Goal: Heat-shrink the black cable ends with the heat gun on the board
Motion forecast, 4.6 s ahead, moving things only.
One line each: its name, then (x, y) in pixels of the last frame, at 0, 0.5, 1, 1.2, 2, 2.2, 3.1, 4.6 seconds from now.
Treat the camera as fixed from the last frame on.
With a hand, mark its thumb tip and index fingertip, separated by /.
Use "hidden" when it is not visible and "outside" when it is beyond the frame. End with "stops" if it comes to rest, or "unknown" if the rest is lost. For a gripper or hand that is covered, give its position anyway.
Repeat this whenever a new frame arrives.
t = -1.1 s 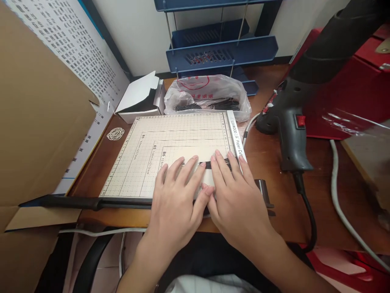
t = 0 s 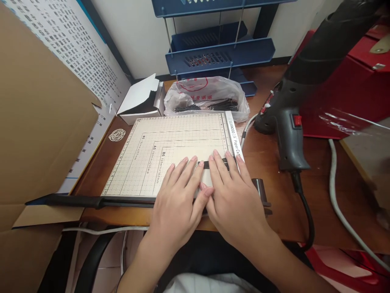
left hand: (208, 186)/(204, 163) (202, 182)/(204, 166) (199, 185)/(199, 166) (195, 186)/(196, 166) (197, 189)/(198, 166) (197, 188)/(198, 166) (231, 192)/(215, 156) (230, 179)/(223, 156)
right hand: (206, 184)/(208, 159) (206, 183)/(210, 158) (204, 184)/(210, 157) (204, 183)/(209, 157) (204, 183)/(209, 157) (203, 184)/(210, 157) (206, 186)/(205, 158) (232, 158)/(230, 162)

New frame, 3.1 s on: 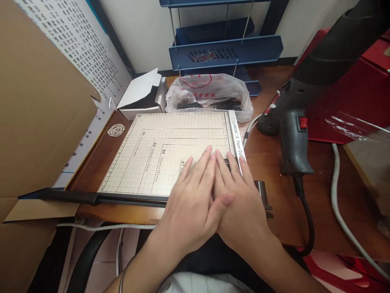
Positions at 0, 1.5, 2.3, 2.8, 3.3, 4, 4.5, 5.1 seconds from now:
left hand: (232, 194)/(217, 156) (232, 180)/(225, 156) stops
right hand: (206, 187)/(206, 158) (234, 158)/(231, 162) (240, 162)/(234, 159) (236, 163)/(227, 163) (243, 159)/(234, 156) (232, 156)/(231, 152) (238, 148)/(238, 143) (277, 143)/(282, 132)

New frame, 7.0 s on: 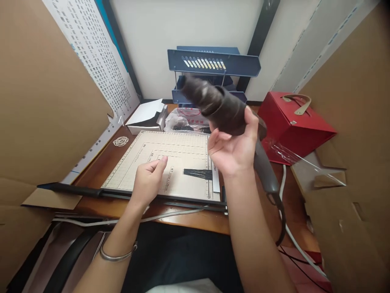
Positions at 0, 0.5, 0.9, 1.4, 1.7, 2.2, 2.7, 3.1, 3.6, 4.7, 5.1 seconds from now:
black heat gun: (238, 119) (261, 117) (291, 115) (284, 120) (276, 122) (282, 123) (279, 125) (281, 124) (282, 123) (273, 124) (272, 123)
left hand: (166, 159)/(154, 179) (142, 158)/(133, 179) (178, 157)/(166, 172) (168, 159)/(155, 176) (174, 158)/(159, 174) (170, 160)/(156, 176) (179, 164)/(162, 177) (175, 161)/(160, 176) (157, 157)/(145, 174) (161, 164)/(144, 178) (161, 163)/(146, 178)

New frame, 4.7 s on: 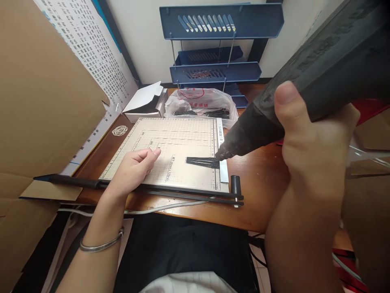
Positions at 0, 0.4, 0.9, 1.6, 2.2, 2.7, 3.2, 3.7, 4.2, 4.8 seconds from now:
black heat gun: (320, 77) (315, 79) (316, 76) (311, 78) (295, 85) (293, 83) (302, 82) (302, 82) (303, 80) (301, 83)
bundle of short black cables: (202, 162) (202, 162) (202, 162) (191, 159) stops
left hand: (159, 152)/(142, 168) (159, 151)/(143, 169) (188, 168)/(188, 157) (182, 161)/(180, 157) (180, 160)/(162, 169) (179, 158)/(163, 169) (178, 158)/(162, 169) (179, 157)/(161, 168) (179, 154)/(162, 167) (180, 154)/(164, 166)
right hand: (280, 85)/(282, 78) (270, 93)/(276, 80) (281, 88)/(279, 78) (263, 89)/(268, 84) (266, 92)/(263, 84) (260, 95)/(257, 88) (263, 91)/(262, 85) (264, 89)/(262, 86) (263, 91)/(263, 85) (259, 94)/(262, 84)

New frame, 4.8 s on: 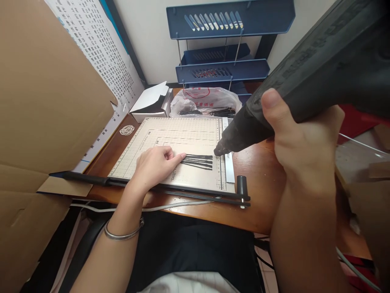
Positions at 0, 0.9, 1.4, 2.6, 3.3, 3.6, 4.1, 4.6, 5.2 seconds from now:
black heat gun: (314, 79) (321, 74) (344, 64) (257, 99) (282, 94) (285, 91) (289, 95) stops
bundle of short black cables: (197, 160) (195, 161) (195, 161) (195, 161) (195, 161) (195, 161) (202, 154) (204, 146) (201, 142)
left hand: (185, 153)/(169, 165) (159, 150)/(141, 168) (139, 155)/(131, 181) unknown
right hand: (268, 92)/(271, 82) (267, 91)/(271, 83) (263, 102)/(269, 96) (294, 68)/(246, 72) (305, 98)/(273, 81) (298, 102)/(281, 78) (300, 80)/(253, 77) (209, 131)/(211, 137) (213, 148)/(216, 147)

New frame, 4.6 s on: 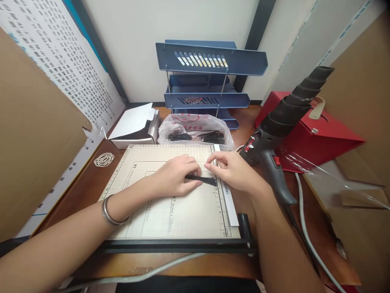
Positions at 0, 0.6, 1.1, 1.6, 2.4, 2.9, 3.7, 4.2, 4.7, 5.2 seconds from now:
left hand: (201, 181)/(197, 178) (195, 177)/(189, 177) (202, 183)/(200, 183) (202, 184)/(196, 182) (203, 183)/(195, 181) (205, 185)/(195, 182) (205, 186)/(197, 182) (199, 179)/(196, 179) (203, 182)/(196, 180) (201, 185)/(189, 176)
right hand: (206, 164)/(208, 169) (212, 182)/(213, 179) (211, 177)/(210, 181) (203, 179)/(209, 182) (205, 179)/(210, 184) (208, 179)/(213, 184) (216, 176)/(218, 183) (212, 177)/(214, 183) (211, 179)/(207, 184) (212, 177)/(204, 182)

